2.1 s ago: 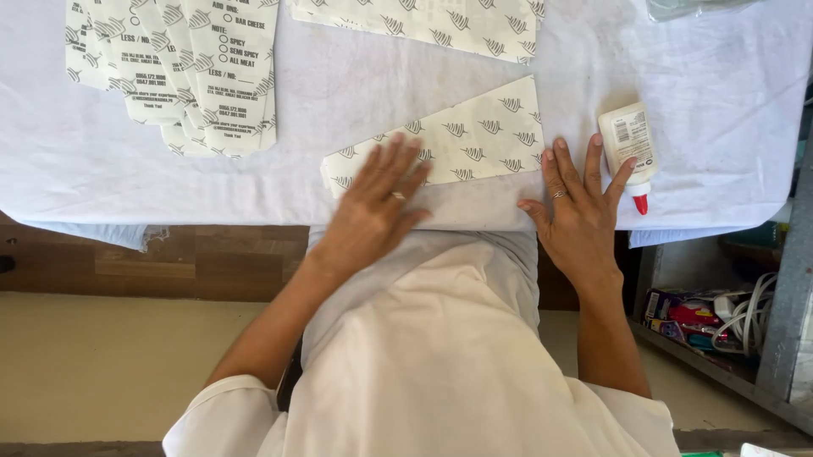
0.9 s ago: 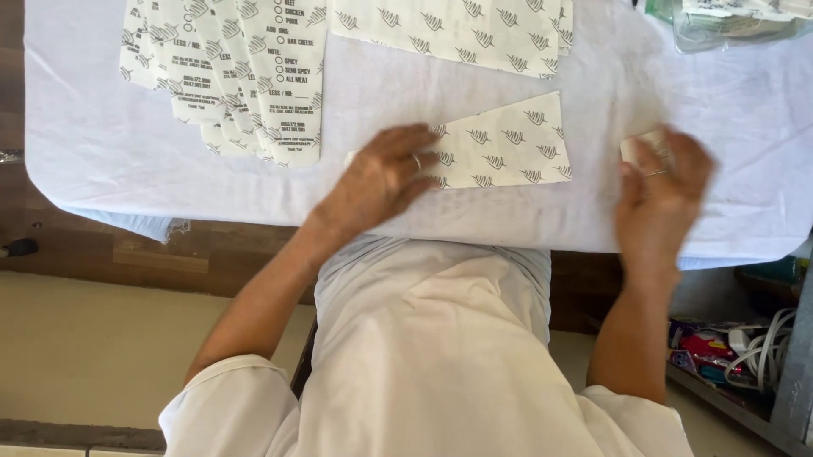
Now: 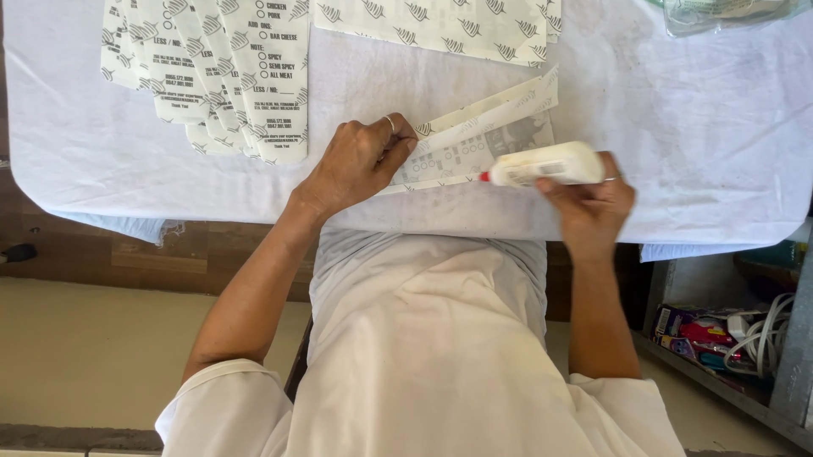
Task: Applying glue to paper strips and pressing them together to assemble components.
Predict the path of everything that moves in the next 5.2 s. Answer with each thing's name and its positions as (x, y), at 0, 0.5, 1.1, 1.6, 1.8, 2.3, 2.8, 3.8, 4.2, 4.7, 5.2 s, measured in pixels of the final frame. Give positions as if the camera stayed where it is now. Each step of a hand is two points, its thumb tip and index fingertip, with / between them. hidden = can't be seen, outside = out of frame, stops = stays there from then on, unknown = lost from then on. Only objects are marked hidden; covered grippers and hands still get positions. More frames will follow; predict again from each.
white glue bottle with red tip: (546, 166) (628, 159) (446, 175) (559, 144) (629, 160) (633, 158) (633, 158) (633, 158) (630, 166) (693, 170) (592, 185)
tapered printed paper wrapper: (457, 146) (456, 145) (447, 141) (448, 146) (450, 145) (455, 146) (449, 148) (226, 42) (239, 64) stops
tapered printed paper wrapper: hidden hidden hidden hidden hidden hidden (441, 22) (446, 41) (476, 145) stops
left hand: (402, 143)/(407, 145) (406, 137)/(403, 150) (394, 128)/(400, 138) (414, 165)/(417, 156) (426, 191)/(432, 163) (432, 214)/(444, 176) (387, 214)/(340, 184) (188, 53)/(206, 29) (440, 179)/(433, 147) (443, 182)/(443, 164) (436, 154)/(424, 169)
right hand: (537, 180)/(567, 164) (619, 168)/(653, 165) (444, 188)/(468, 171) (563, 149)/(612, 112) (642, 151)/(684, 116) (494, 218)/(523, 155) (515, 209)/(554, 147) (522, 79)/(510, 67) (625, 171)/(664, 133) (674, 180)/(703, 152) (584, 195)/(620, 184)

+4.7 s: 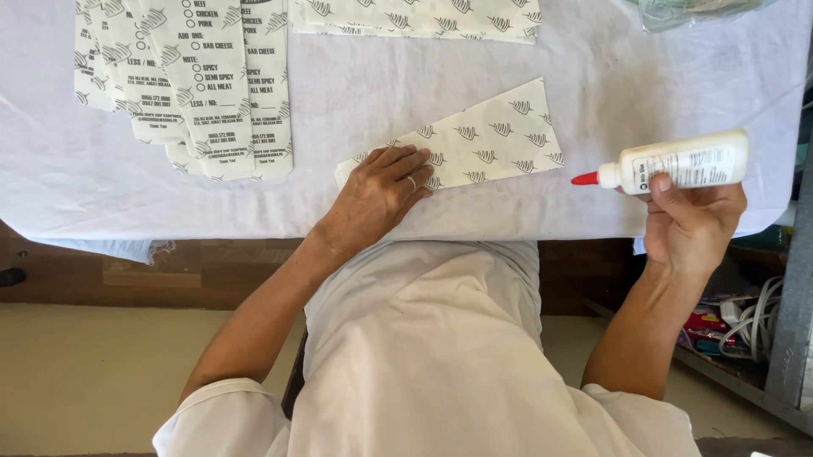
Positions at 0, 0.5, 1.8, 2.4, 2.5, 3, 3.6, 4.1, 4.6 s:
white glue bottle with red tip: (673, 165) (574, 185) (505, 174) (458, 170) (541, 152) (638, 153) stops
tapered printed paper wrapper: (460, 146) (453, 150) (450, 148) (456, 141) (455, 149) (460, 153) (457, 152) (453, 151) (443, 206)
left hand: (428, 187)/(427, 170) (418, 161)/(407, 177) (403, 139)/(407, 143) (407, 150)/(411, 152) (415, 170)/(416, 166) (431, 192)/(437, 187) (430, 206)/(439, 188) (352, 232)/(356, 206) (418, 218)/(456, 198)
right hand: (656, 176)/(682, 147) (568, 195)/(603, 181) (499, 181)/(528, 167) (456, 182)/(480, 158) (541, 150)/(564, 139) (597, 155)/(597, 149) (511, 181)/(509, 160) (527, 212)/(547, 164) (539, 98)/(549, 91)

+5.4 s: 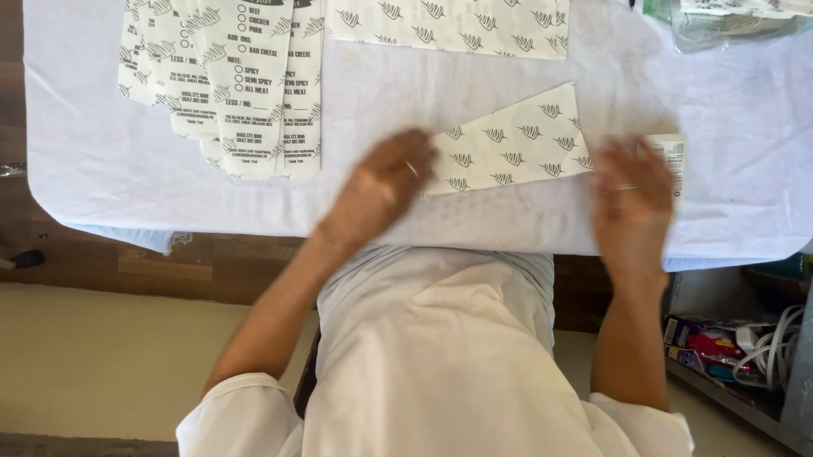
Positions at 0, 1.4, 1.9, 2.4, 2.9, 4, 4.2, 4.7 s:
white glue bottle with red tip: (667, 168) (678, 179) (577, 181) (431, 192) (682, 166) (672, 171) stops
left hand: (432, 171)/(435, 152) (429, 161)/(427, 165) (424, 151)/(424, 151) (412, 145)/(420, 144) (439, 191)/(442, 189) (385, 214)/(392, 191) (417, 194)/(411, 190) (451, 189)/(454, 186)
right hand: (602, 171)/(601, 151) (669, 178)/(703, 179) (565, 186)/(597, 173) (427, 204)/(449, 185) (694, 144)/(723, 135) (556, 207)/(561, 181) (556, 196)/(564, 176) (557, 179)/(561, 179)

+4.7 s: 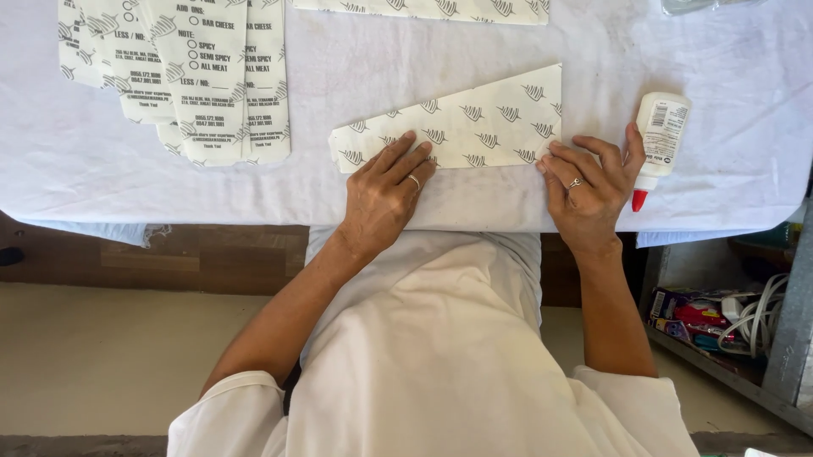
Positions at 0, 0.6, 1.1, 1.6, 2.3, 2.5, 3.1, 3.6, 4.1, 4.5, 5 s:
white glue bottle with red tip: (658, 141) (658, 141) (658, 141) (658, 141) (658, 141) (650, 147) (531, 161) (652, 161) (558, 157) (416, 161) (641, 127)
tapered printed paper wrapper: (457, 128) (453, 128) (409, 128) (395, 191) (190, 60) (204, 67) stops
tapered printed paper wrapper: hidden hidden outside outside (455, 130) (457, 130) (455, 129) (457, 129) (455, 126) (453, 116) (460, 130)
left hand: (427, 168)/(430, 165) (415, 194)/(419, 162) (420, 204)/(392, 157) (390, 204)/(415, 197) (249, 57)/(245, 16) (411, 171)/(409, 149) (390, 132)/(390, 132) (387, 131)/(390, 131) (387, 125)/(388, 129) (380, 112)/(384, 122) (398, 205)/(413, 163)
right hand: (539, 154)/(543, 154) (527, 211)/(545, 152) (551, 83)/(555, 71) (536, 38)/(506, 31) (649, 148)/(689, 123) (645, 154)/(689, 125) (519, 170)/(557, 150) (650, 162)/(682, 161) (551, 162)/(585, 153) (415, 172)/(445, 154) (661, 110)/(672, 107)

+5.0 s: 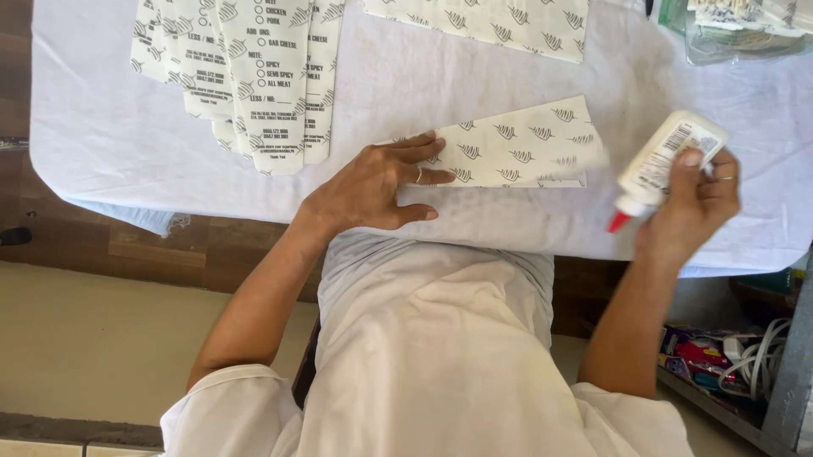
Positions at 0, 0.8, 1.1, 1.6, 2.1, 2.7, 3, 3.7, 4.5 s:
white glue bottle with red tip: (668, 163) (670, 180) (670, 180) (670, 180) (670, 180) (660, 190) (705, 190) (569, 201) (658, 202)
tapered printed paper wrapper: (495, 151) (493, 147) (490, 151) (470, 207) (245, 48) (256, 68) stops
tapered printed paper wrapper: hidden hidden (488, 24) (482, 4) (502, 103) (496, 160) stops
left hand: (434, 215)/(451, 178) (409, 208)/(426, 188) (412, 202)/(384, 207) (443, 230)/(471, 230) (246, 16)/outside (389, 104)/(396, 83) (459, 194)/(455, 174) (445, 167)/(442, 166) (444, 158)/(436, 168)
right hand: (686, 149)/(695, 147) (536, 225)/(577, 169) (542, 218)/(577, 172) (541, 69)/(540, 29) (591, 128)/(567, 126) (653, 204)/(699, 168) (681, 207)/(721, 172) (552, 211)/(585, 196) (645, 205)/(680, 207)

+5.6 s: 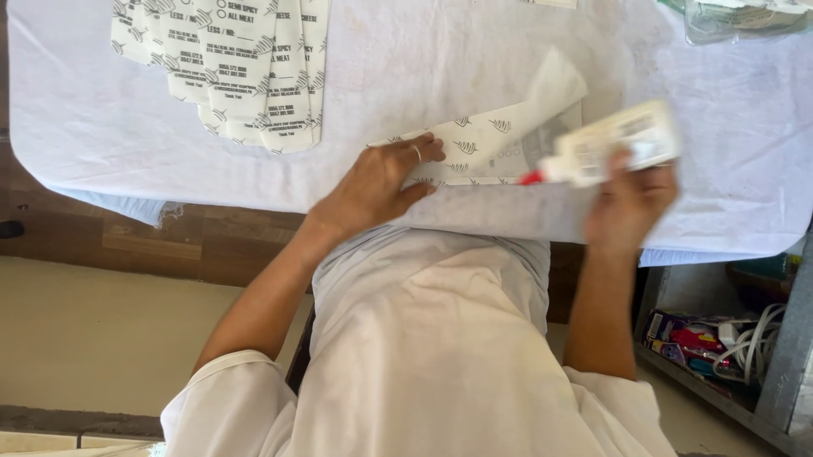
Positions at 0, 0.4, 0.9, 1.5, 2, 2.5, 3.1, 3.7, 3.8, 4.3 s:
white glue bottle with red tip: (610, 146) (668, 165) (692, 165) stops
tapered printed paper wrapper: (476, 143) (484, 146) (482, 143) (483, 142) (477, 142) (461, 141) (433, 184) (230, 31) stops
tapered printed paper wrapper: hidden hidden hidden hidden hidden outside outside (511, 45) (534, 60) (505, 107)
left hand: (432, 185)/(439, 156) (429, 176)/(428, 165) (425, 170)/(430, 173) (443, 189)/(452, 176) (400, 184)/(390, 178) (478, 206)/(449, 116) (422, 184)/(418, 146) (381, 24)/(366, 8) (442, 74)/(438, 47) (476, 123)/(473, 97)
right hand: (613, 144)/(645, 129) (662, 154)/(658, 152) (546, 181)/(544, 180) (526, 176)/(533, 171) (510, 175)/(539, 106) (509, 183)/(588, 92) (523, 1)/outside (577, 79)/(566, 89) (611, 93)/(596, 92) (557, 123)/(550, 128)

